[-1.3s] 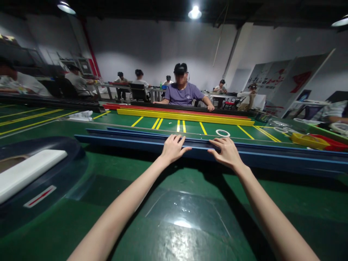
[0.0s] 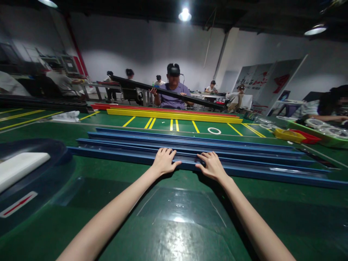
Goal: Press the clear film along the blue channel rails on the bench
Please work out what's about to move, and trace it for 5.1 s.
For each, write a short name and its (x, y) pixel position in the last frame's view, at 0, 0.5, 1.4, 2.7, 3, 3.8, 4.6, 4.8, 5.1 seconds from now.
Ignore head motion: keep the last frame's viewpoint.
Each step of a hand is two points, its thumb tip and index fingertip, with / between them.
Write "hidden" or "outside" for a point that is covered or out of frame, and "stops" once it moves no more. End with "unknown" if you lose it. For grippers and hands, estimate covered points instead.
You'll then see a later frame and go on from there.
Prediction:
long blue channel rail: (189, 162) (182, 160) (162, 157) (160, 155) (154, 155) (144, 154) (139, 155) (136, 154) (130, 152)
left hand: (181, 161)/(176, 152) (183, 153)/(181, 153) (155, 148)/(156, 146) (194, 156)/(194, 153) (185, 154)/(184, 154) (167, 152)/(168, 151) (189, 157)/(188, 156) (182, 155)/(182, 155) (174, 154)/(175, 153)
right hand: (196, 164)/(197, 155) (185, 164)/(187, 153) (159, 158)/(166, 151) (199, 164)/(199, 153) (184, 163)/(186, 152) (224, 158)/(222, 160) (200, 156)/(200, 157) (194, 155)/(194, 156) (195, 154)/(195, 156)

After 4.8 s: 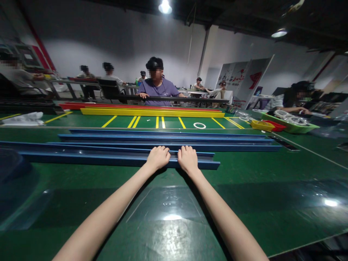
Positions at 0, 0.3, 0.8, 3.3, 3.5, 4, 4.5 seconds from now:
long blue channel rail: (117, 157) (111, 155) stops
left hand: (168, 152)/(168, 152) (160, 151)/(162, 150) (160, 151)/(161, 151) unknown
right hand: (180, 150)/(181, 152) (181, 149)/(182, 151) (199, 148)/(198, 152) (200, 151)/(198, 153) stops

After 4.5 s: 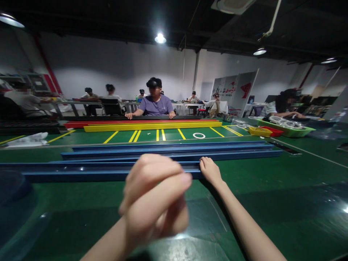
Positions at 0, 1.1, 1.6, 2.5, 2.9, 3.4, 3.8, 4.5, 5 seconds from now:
clear plastic film strip: (193, 221) (180, 227) (180, 228) (179, 226) (178, 226) (180, 222) (180, 218) (173, 182) (168, 171)
left hand: (181, 173)/(186, 166) (184, 173)/(181, 170) (186, 175)/(181, 173) (186, 174)/(182, 174) (190, 171)/(186, 175) (185, 193)/(180, 197) (184, 192)/(176, 192) (163, 163)/(152, 168) (142, 149)/(136, 152)
right hand: (202, 161)/(200, 163) (200, 191)/(201, 192) (206, 199)/(203, 198) (209, 206)/(205, 199) (208, 202)/(204, 200) (207, 193)/(203, 194) (205, 185)/(203, 184) (219, 163)/(214, 161) (215, 160)/(213, 161)

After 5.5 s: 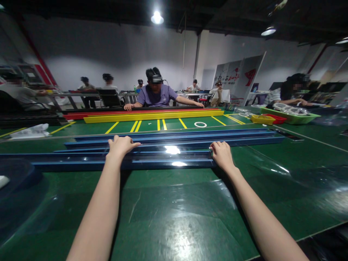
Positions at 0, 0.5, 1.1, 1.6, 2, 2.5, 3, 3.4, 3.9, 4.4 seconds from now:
clear plastic film strip: (171, 154) (171, 157) (166, 157) (162, 159) (177, 158) (181, 158) (181, 158) (173, 158) (176, 157) (184, 157)
left hand: (141, 143)/(132, 147) (140, 149)/(131, 151) (191, 158)/(191, 155) (188, 160)/(185, 151) (175, 161)/(176, 151) (180, 154)/(178, 148) (180, 159)/(177, 150) (164, 159)/(164, 151) (174, 156)/(173, 150) (185, 161)/(184, 151)
right hand: (212, 148)/(211, 149) (210, 148)/(211, 148) (199, 150)/(200, 154) (202, 149)/(201, 150) (209, 150)/(207, 151) (194, 154)/(194, 151) (196, 151)/(196, 148) (210, 151)/(206, 151) (204, 153)/(203, 153) (194, 155)/(191, 155)

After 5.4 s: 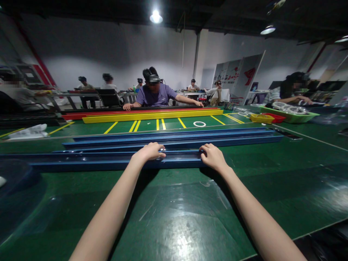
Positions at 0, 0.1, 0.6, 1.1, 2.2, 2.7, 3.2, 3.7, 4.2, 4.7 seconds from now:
clear plastic film strip: (171, 157) (172, 157) (182, 157) (172, 157) (184, 157) (178, 156) (172, 157) (174, 157) (181, 157) (174, 157)
left hand: (165, 156)/(165, 150) (169, 155)/(168, 150) (182, 161)/(180, 150) (168, 161)/(168, 150) (183, 161)/(184, 151) (174, 160)/(175, 148) (158, 162)/(163, 148) (169, 155)/(170, 149) (178, 159)/(179, 151) (168, 161)/(171, 151)
right hand: (203, 153)/(200, 152) (203, 153)/(200, 152) (199, 154)/(197, 153) (203, 152)/(200, 151) (193, 154)/(193, 155) (199, 151)/(196, 151) (205, 151)/(201, 150) (202, 153)/(200, 153) (195, 154)/(194, 154) (194, 153)/(193, 154)

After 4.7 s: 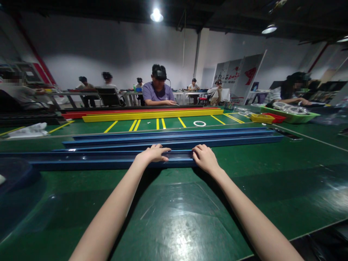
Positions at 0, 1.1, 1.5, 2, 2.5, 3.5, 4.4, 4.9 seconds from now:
clear plastic film strip: (173, 156) (189, 156) (189, 156) (189, 156) (189, 155) (190, 156) (193, 156) (193, 156)
left hand: (168, 160)/(171, 150) (185, 159)/(188, 158) (183, 159)/(188, 159) (182, 158)/(188, 158) (182, 159)/(188, 159) (182, 159)/(188, 159) (194, 165)/(191, 158) (193, 164)/(189, 156)
right hand: (194, 153)/(192, 153) (215, 150)/(211, 153) stops

